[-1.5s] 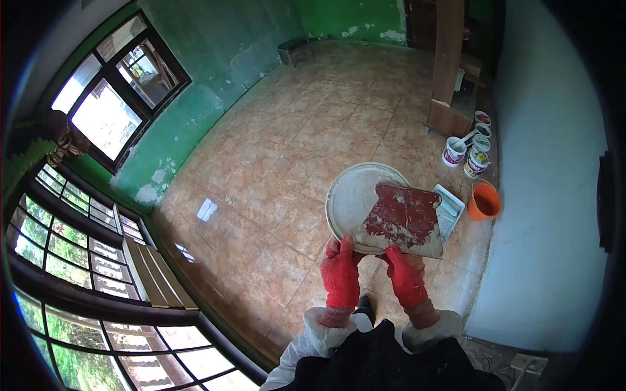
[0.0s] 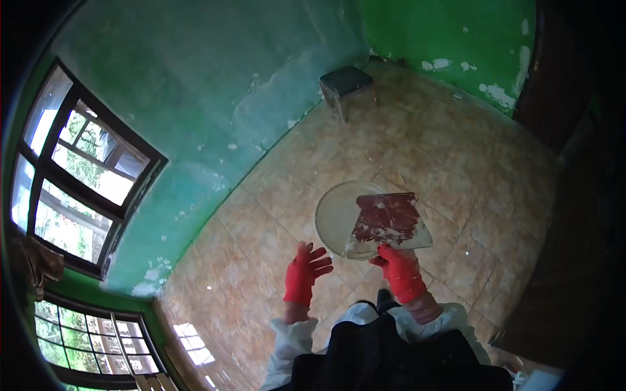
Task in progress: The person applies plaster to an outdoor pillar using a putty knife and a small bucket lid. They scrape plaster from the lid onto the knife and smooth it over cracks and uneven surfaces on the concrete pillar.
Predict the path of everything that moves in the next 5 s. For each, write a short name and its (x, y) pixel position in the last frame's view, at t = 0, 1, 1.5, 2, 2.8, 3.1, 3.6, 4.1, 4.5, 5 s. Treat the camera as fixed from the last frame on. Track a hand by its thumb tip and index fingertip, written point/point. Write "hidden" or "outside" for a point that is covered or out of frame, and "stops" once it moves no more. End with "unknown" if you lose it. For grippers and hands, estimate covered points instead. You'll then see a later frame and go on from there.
round white bucket lid with plaster: (354, 220) (319, 35) (314, 49) (322, 64) (311, 59) (305, 47) (291, 75) (306, 209) outside hidden
wide red putty knife: (389, 224) (325, 33) (318, 46) (326, 60) (312, 54) (301, 42) (280, 73) (275, 203) outside outside
stool with black padded seat: (346, 81) (346, 81) (346, 81) (341, 82) (322, 75) (304, 72) (284, 136) (305, 273) outside outside
left hand: (311, 251)/(315, 248) (314, 36)/(318, 38) (310, 50)/(313, 52) (312, 64)/(312, 67) (304, 64)/(299, 66) (301, 54)/(298, 57) (304, 69)/(301, 78) (347, 211)/(333, 223) outside unknown
right hand: (383, 249)/(379, 253) (334, 35)/(333, 37) (336, 44)/(336, 46) (335, 57)/(335, 61) (312, 56)/(314, 59) (286, 51)/(288, 55) (251, 82)/(256, 86) (224, 222)/(224, 228) outside outside

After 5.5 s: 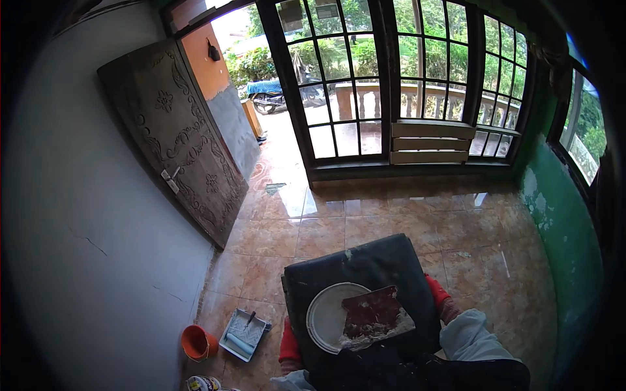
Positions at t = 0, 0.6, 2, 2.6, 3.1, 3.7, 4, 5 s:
round white bucket lid with plaster: (341, 318) (263, 199) (190, 167) (208, 132) (239, 102) (287, 84) (310, 77) (406, 74)
wide red putty knife: (376, 317) (284, 196) (199, 165) (214, 131) (244, 103) (288, 85) (309, 78) (405, 74)
stool with black padded seat: (360, 303) (276, 188) (200, 162) (217, 129) (247, 100) (292, 83) (312, 77) (407, 74)
left hand: (284, 317)/(298, 309) (227, 192)/(237, 192) (178, 171)/(183, 172) (197, 137)/(201, 138) (232, 102)/(236, 102) (285, 81)/(288, 82) (311, 72)/(312, 74) (407, 69)/(408, 73)
right hand: (424, 275)/(414, 281) (320, 179)/(317, 183) (217, 153)/(220, 155) (229, 121)/(231, 123) (257, 99)/(259, 100) (296, 85)/(298, 86) (313, 80)/(314, 81) (407, 76)/(408, 77)

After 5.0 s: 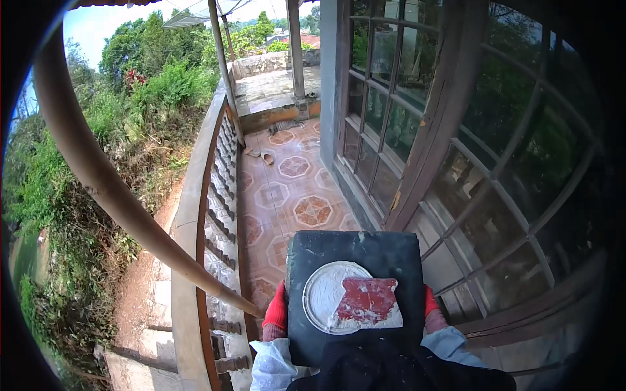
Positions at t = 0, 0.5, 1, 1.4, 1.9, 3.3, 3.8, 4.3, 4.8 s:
round white bucket lid with plaster: (338, 297) (280, 136) (267, 109) (281, 120) (281, 128) (262, 87) (239, 69) (228, 63) (234, 56)
wide red putty knife: (368, 303) (294, 136) (274, 110) (284, 121) hidden (266, 90) (244, 72) (234, 65) (236, 57)
stool with black padded seat: (355, 291) (290, 133) (273, 108) (286, 120) (295, 128) (304, 194) stops
left hand: (283, 286)/(291, 288) (255, 126)/(262, 133) (256, 105)/(257, 109) (274, 116)/(275, 117) (281, 125)/(282, 125) (259, 86)/(259, 88) (235, 69)/(236, 71) (224, 63)/(225, 65) (231, 55)/(233, 57)
right hand: (423, 287)/(413, 287) (324, 137)/(324, 139) (297, 107)/(294, 109) (300, 121)/(297, 123) (302, 133)/(301, 135) (269, 88)/(270, 88) (249, 67)/(250, 68) (238, 61)/(238, 60) (241, 55)/(239, 53)

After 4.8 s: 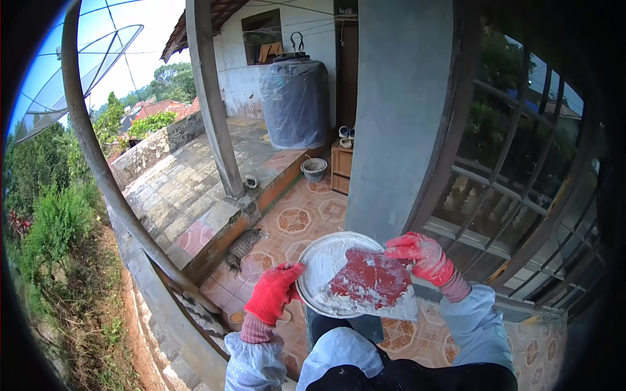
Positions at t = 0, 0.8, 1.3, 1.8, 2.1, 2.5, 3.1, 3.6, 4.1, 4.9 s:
round white bucket lid with plaster: (342, 275) (364, 39) outside outside outside outside outside outside outside outside
wide red putty knife: (375, 282) (383, 41) outside outside outside outside outside outside outside outside
left hand: (299, 273)/(302, 275) (340, 33)/(345, 41) outside outside outside outside outside outside outside outside
right hand: (409, 265)/(389, 256) (400, 42)/(394, 33) outside outside outside outside outside outside outside outside

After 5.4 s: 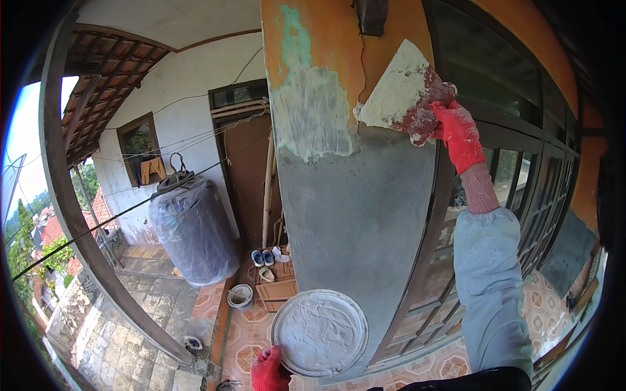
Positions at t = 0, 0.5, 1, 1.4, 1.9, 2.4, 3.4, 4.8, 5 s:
round white bucket lid with plaster: (319, 332) (327, 340) (331, 335) (341, 332) (342, 334) (352, 336) (357, 333) (370, 344) (368, 345)
wide red putty knife: (409, 94) (412, 89) (418, 87) (414, 85) (417, 82) (420, 82) (430, 102) (451, 116) (436, 120)
left hand: (279, 356)/(285, 350) (279, 356)/(293, 366) (286, 357)/(296, 353) (293, 353)/(306, 360) (294, 353)/(300, 354) (301, 354)/(315, 364) (311, 355)/(323, 356) (329, 370)/(335, 366) (323, 368)/(333, 370)
right hand: (437, 100)/(434, 96) (438, 94)/(435, 89) (443, 95)/(439, 89) (444, 93)/(440, 87) (446, 90)/(441, 85) (449, 88)/(445, 84) (451, 114)/(447, 107) (465, 137)/(463, 130) (459, 139)/(457, 132)

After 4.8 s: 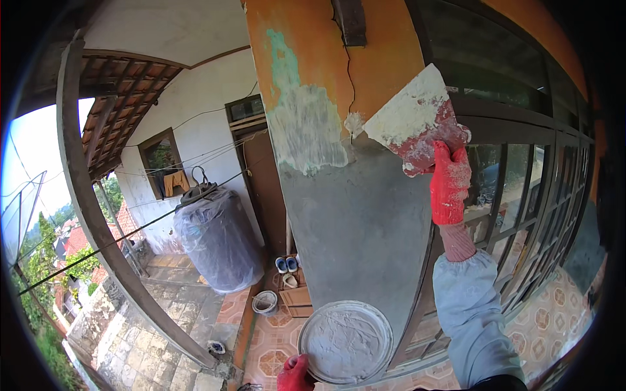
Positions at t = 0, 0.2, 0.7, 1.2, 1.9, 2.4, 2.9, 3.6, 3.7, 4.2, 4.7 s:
round white bucket lid with plaster: (345, 342) (343, 342) (316, 350) (251, 339) (238, 343) (247, 327) (260, 326) (284, 318) (289, 318) (312, 321) (329, 327)
wide red putty knife: (421, 121) (406, 127) (388, 152) (374, 152) (354, 149) (349, 143) (356, 127) (350, 106) (355, 100) (373, 101) (386, 95)
left hand: (305, 361)/(312, 359) (299, 359)/(308, 362) (287, 365)/(293, 367) (237, 353)/(239, 353) (227, 360)/(223, 353) (232, 353)/(227, 340) (237, 346)/(238, 338) (257, 340)/(256, 328) (262, 340)/(261, 328) (281, 344)/(280, 328) (296, 349)/(294, 333)
right hand: (436, 141)/(438, 134) (430, 144)/(432, 136) (412, 163)/(412, 151) (383, 177)/(383, 162) (363, 175)/(365, 163) (360, 157)/(360, 151) (376, 134)/(374, 124) (371, 102)/(375, 94) (375, 96)/(379, 90) (397, 99)/(397, 95) (413, 95)/(411, 92)

